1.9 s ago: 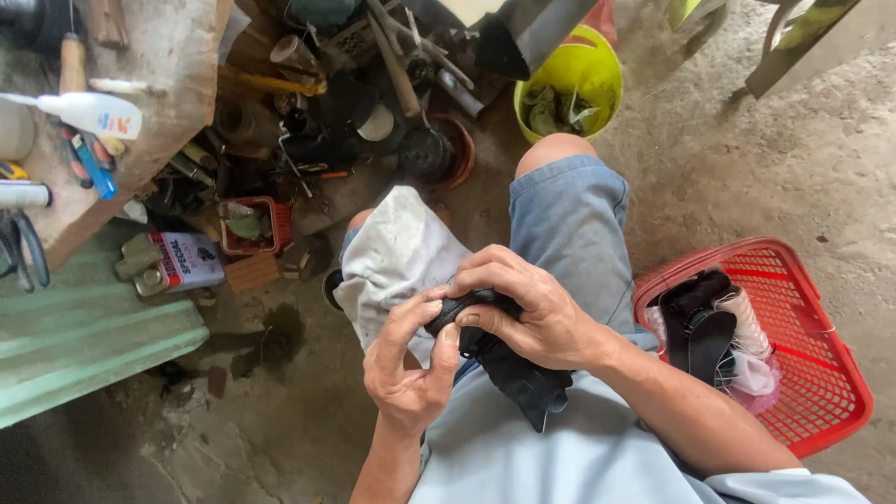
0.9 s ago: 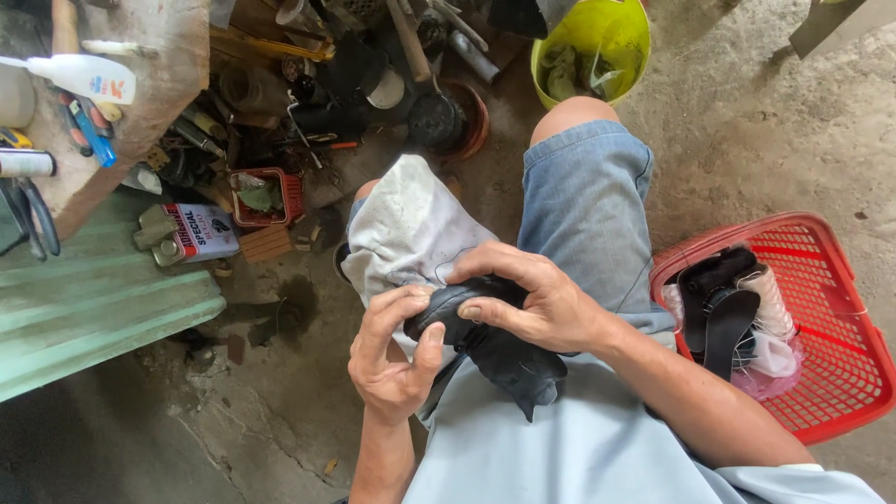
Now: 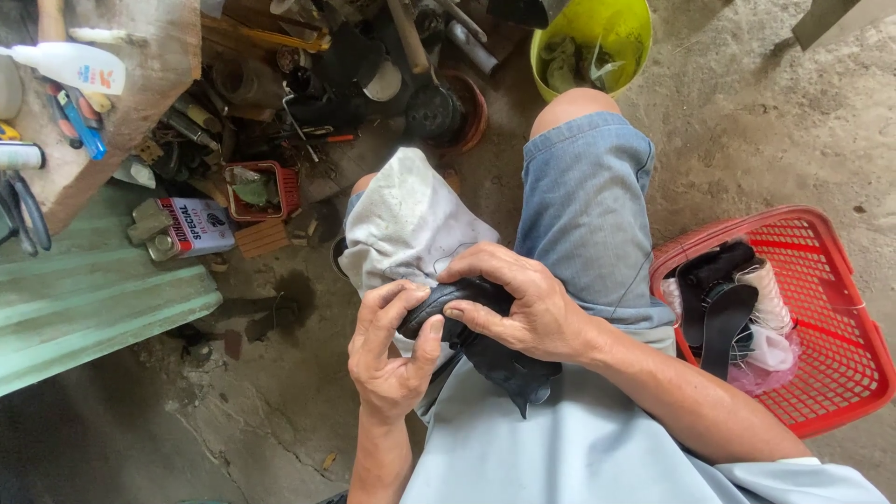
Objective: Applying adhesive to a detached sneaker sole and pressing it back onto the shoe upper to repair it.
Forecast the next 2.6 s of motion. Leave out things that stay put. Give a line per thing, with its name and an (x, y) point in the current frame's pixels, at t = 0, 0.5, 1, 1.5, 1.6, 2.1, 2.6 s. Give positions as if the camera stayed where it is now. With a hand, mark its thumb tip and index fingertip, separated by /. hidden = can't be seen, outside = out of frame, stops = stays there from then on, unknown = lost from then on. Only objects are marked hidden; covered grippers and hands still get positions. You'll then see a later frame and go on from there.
right hand: (451, 310)/(445, 277) (451, 307)/(443, 276) (450, 304)/(442, 277) (447, 302)/(438, 276) (447, 302)/(438, 276) (449, 301)/(440, 273) (458, 303)/(450, 250)

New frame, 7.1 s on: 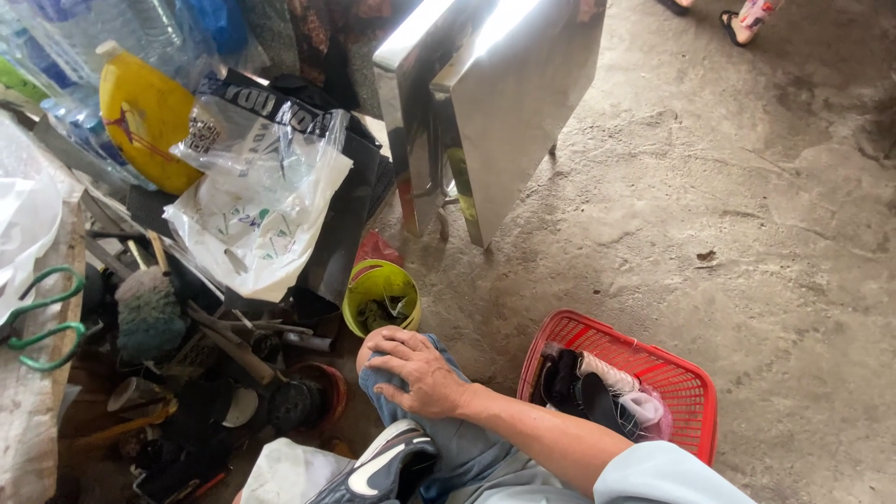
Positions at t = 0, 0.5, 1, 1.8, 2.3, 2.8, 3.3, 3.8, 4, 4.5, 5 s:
right hand: (377, 389)/(368, 364) (380, 387)/(369, 364) (376, 387)/(368, 367) (371, 389)/(361, 366) outside/(335, 493) outside/(325, 500) outside outside outside outside outside

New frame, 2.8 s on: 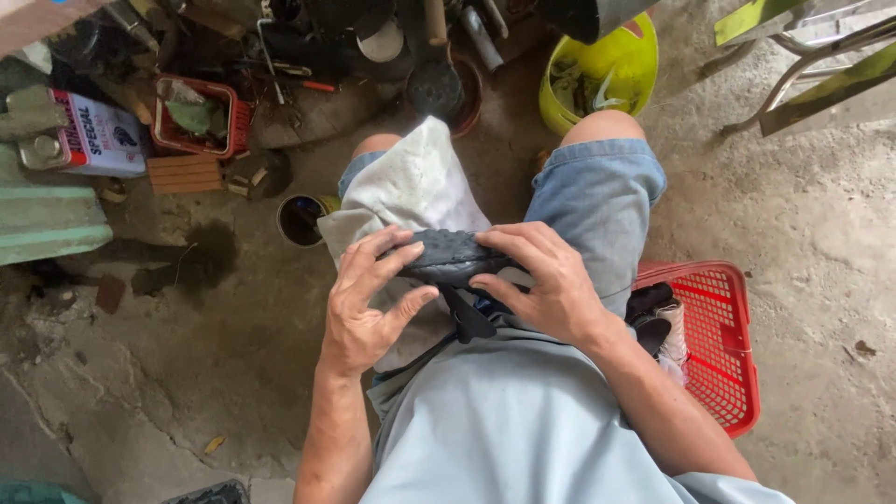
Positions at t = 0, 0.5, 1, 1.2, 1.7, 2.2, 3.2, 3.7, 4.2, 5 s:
black sneaker with white swoosh: (462, 260) (471, 284) (475, 266) (477, 265) (474, 262) (472, 265) (541, 291) (551, 301) (539, 289) (550, 287)
left hand: (439, 290)/(421, 249) (432, 278)/(426, 250) (413, 264)/(402, 232) (411, 266)/(401, 234) (404, 258)/(391, 232) (409, 257)/(385, 225) (468, 282)/(458, 247) (512, 310)/(503, 274) (510, 293)/(490, 255) (499, 306)/(481, 267)
right hand: (475, 278)/(478, 236) (451, 283)/(446, 252) (438, 276)/(430, 247) (436, 271)/(431, 248) (424, 269)/(416, 237) (418, 266)/(400, 228) (515, 292)/(497, 255) (540, 309)/(520, 264) (529, 273)/(509, 241) (542, 273)/(526, 241)

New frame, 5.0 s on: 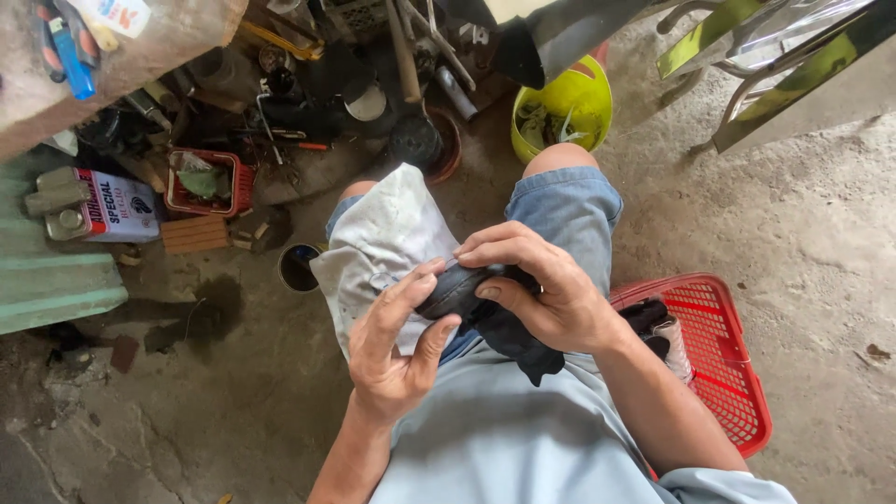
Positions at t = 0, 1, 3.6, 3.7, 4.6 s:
black sneaker with white swoosh: (493, 297) (514, 307) (554, 312) (519, 307) (451, 301)
left hand: (453, 318)/(430, 283) (466, 317)/(448, 284) unknown
right hand: (484, 285)/(467, 258) (495, 297)/(460, 278) (494, 324)/(474, 278) (490, 322)/(481, 271) (521, 339)/(499, 332)

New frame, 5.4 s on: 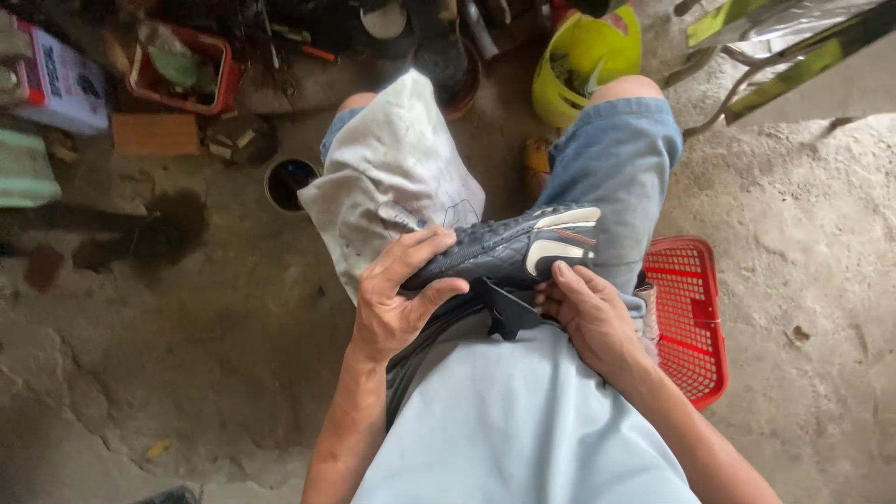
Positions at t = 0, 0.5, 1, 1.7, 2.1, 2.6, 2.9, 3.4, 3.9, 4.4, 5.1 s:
black sneaker with white swoosh: (501, 252) (567, 254) (556, 189) (551, 166) (557, 174) (572, 160) (578, 170) (583, 169) (583, 173) (573, 180) (588, 181)
left hand: (467, 283)/(451, 241) (494, 266)/(487, 223) (500, 209)/(493, 176) (505, 182)/(492, 150) (509, 181)/(497, 151) (552, 188)/(524, 139) (570, 192)/(549, 139) (560, 201)/(548, 150) (553, 202)/(549, 163) (542, 205)/(535, 164) (546, 219)/(538, 180)
right hand: (561, 268)/(558, 289) (548, 285)/(544, 258) (550, 230)/(524, 190) (524, 187)/(510, 173) (522, 199)/(513, 183) (568, 170)/(549, 181) (560, 214)/(548, 194) (563, 195)/(540, 183) (566, 195)/(538, 195) (557, 202)/(527, 204) (558, 213)/(543, 201)

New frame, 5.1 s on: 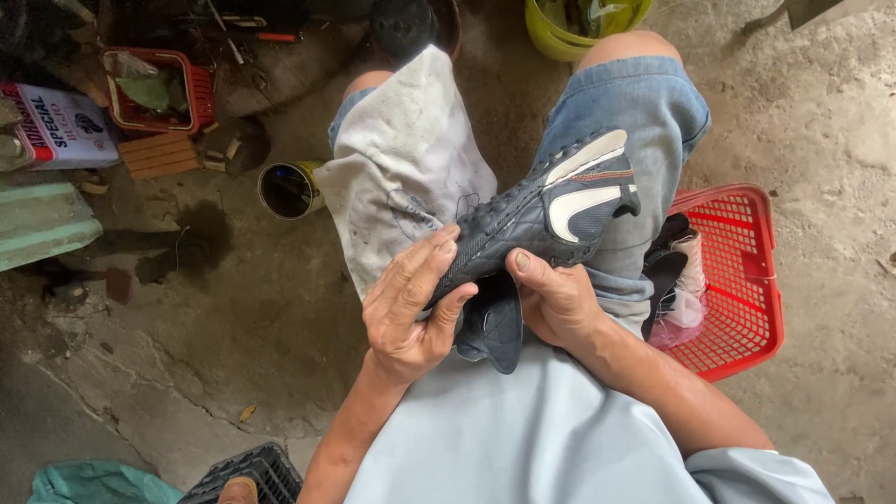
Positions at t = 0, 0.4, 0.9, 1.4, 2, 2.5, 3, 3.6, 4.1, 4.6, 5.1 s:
black sneaker with white swoosh: (532, 220) (535, 218) (536, 217) (538, 219) (536, 222) (504, 240) (516, 241) (521, 238) (523, 238) (515, 234) (508, 225)
left hand: (475, 284)/(455, 248) (480, 288)/(459, 250) (483, 281)/(462, 243) (485, 286)/(464, 248) (487, 290)/(461, 247) (472, 287)/(430, 236) (482, 290)/(447, 237) (480, 286)/(446, 235) (482, 291)/(450, 238) (466, 279)/(430, 229) (447, 264)/(411, 215)
right hand: (508, 251)/(490, 238) (518, 256)/(499, 236) (519, 238)/(498, 219) (520, 245)/(497, 228) (513, 252)/(499, 225) (490, 283)/(471, 275) (489, 275)/(464, 263) (492, 262)/(476, 286) (494, 260)/(472, 253) (514, 252)/(503, 287) (545, 287)/(524, 232)

